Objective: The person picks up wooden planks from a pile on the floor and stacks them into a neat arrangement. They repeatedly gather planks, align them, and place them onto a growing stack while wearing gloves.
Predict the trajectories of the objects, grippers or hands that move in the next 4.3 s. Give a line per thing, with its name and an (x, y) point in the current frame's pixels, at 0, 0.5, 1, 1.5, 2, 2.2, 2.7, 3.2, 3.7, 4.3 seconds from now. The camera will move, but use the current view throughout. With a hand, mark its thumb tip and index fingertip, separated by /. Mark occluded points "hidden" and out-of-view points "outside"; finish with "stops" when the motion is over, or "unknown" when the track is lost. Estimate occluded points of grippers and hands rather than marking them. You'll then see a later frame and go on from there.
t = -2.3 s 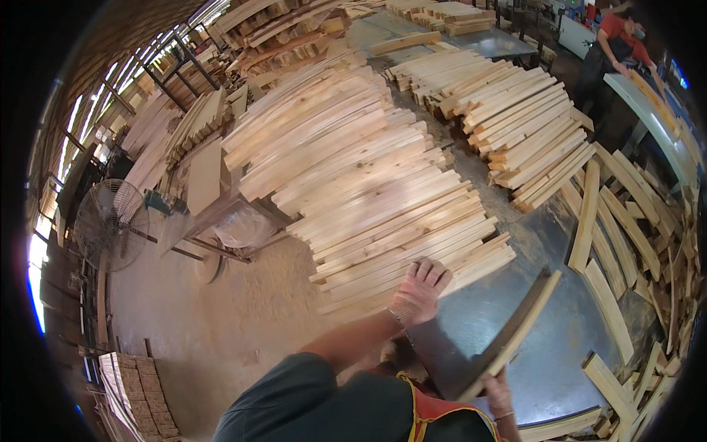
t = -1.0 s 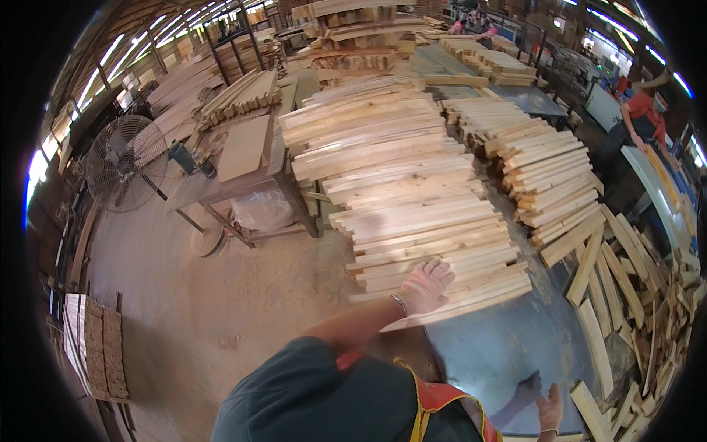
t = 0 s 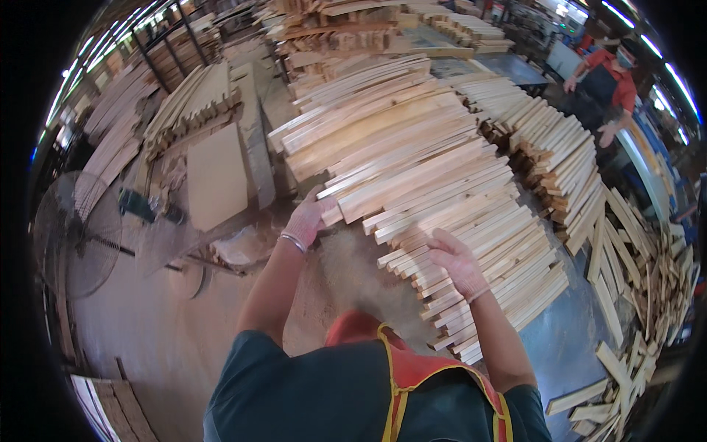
large bundle of wooden planks: (392, 160) (402, 162) (399, 169) (412, 165) (383, 155) (391, 151) (392, 116) (395, 122) (385, 115) (405, 126)
left hand: (330, 197)/(325, 188) (348, 238)/(333, 210) (344, 240)/(349, 224) (346, 140)/(343, 109) (306, 176)/(287, 148) (308, 164)/(310, 152) (327, 108)/(326, 100) (336, 93)/(328, 97) (345, 96)/(348, 97) (363, 102)/(371, 110)
right hand: (431, 253)/(434, 232) (402, 183)/(426, 192) (408, 175)/(426, 189) (443, 181)/(453, 178) (392, 149)/(435, 147) (391, 148)/(432, 150) (395, 106)/(419, 114) (397, 128)/(422, 140) (385, 119)/(401, 130) (441, 123)/(451, 128)

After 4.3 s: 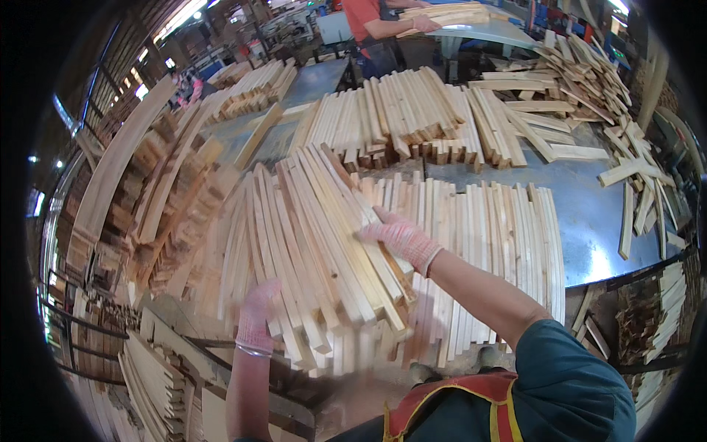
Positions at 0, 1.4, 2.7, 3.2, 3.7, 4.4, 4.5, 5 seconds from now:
large bundle of wooden planks: (320, 245) (512, 141) (439, 106) (425, 106) stops
curved wooden plank: (577, 151) (577, 151) (577, 151) (577, 151) (591, 209) (567, 237) (562, 240) (542, 265)
curved wooden plank: (622, 172) (622, 172) (622, 172) (622, 172) (622, 172) (613, 224) (601, 225) (562, 265)
left hand: (276, 282)/(288, 276) (538, 150)/(505, 137) (462, 86)/(453, 81) (514, 159)/(498, 150) (592, 241)/(572, 230) (586, 292)/(570, 285) (585, 297)/(568, 293) (509, 343)/(496, 342)
right hand: (363, 231)/(367, 215) (565, 132)/(549, 114) (478, 85)/(468, 90) (542, 148)/(532, 136) (593, 227)/(584, 211) (608, 219)/(611, 208) (598, 227)/(596, 216) (559, 261)/(552, 251)

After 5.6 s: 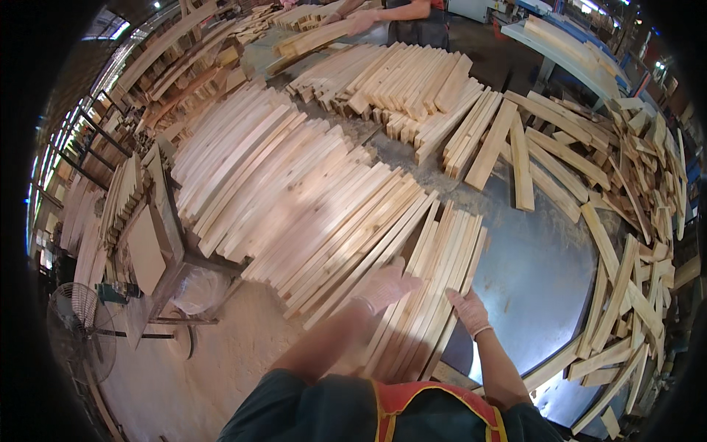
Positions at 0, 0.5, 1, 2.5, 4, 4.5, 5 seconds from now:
small bundle of wooden planks: (429, 290) (478, 206) (339, 228) (277, 184) (318, 223) (337, 217) (337, 217)
curved wooden plank: hidden hidden hidden hidden (541, 279) (567, 282) (532, 315)
left hand: (416, 282)/(394, 261) (466, 230)/(424, 180) (298, 225)/(307, 196) (300, 187)/(295, 180) (198, 178)/(193, 162) (361, 324)/(374, 296) (415, 358)/(427, 330)
right hand: (449, 290)/(456, 285) (494, 235)/(504, 216) (350, 260)/(364, 232) (338, 142)/(343, 125) (298, 218)/(320, 209) (524, 321)/(544, 318) (463, 353)/(484, 343)

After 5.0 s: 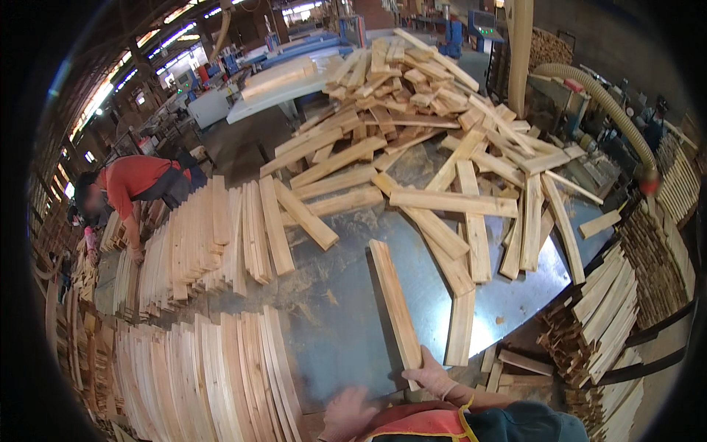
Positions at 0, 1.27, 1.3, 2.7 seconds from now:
curved wooden plank: (397, 309) (286, 369) stops
curved wooden plank: (424, 217) (405, 231) (404, 230) (289, 363)
curved wooden plank: (444, 254) (444, 254) (444, 254) (386, 233)
left hand: (376, 410)/(363, 387) (406, 359)/(394, 336) (405, 355)/(391, 332) (312, 399)/(284, 382)
right hand: (402, 372)/(416, 347) (443, 284)/(443, 273) (447, 276)/(447, 266) (384, 278)/(401, 255)

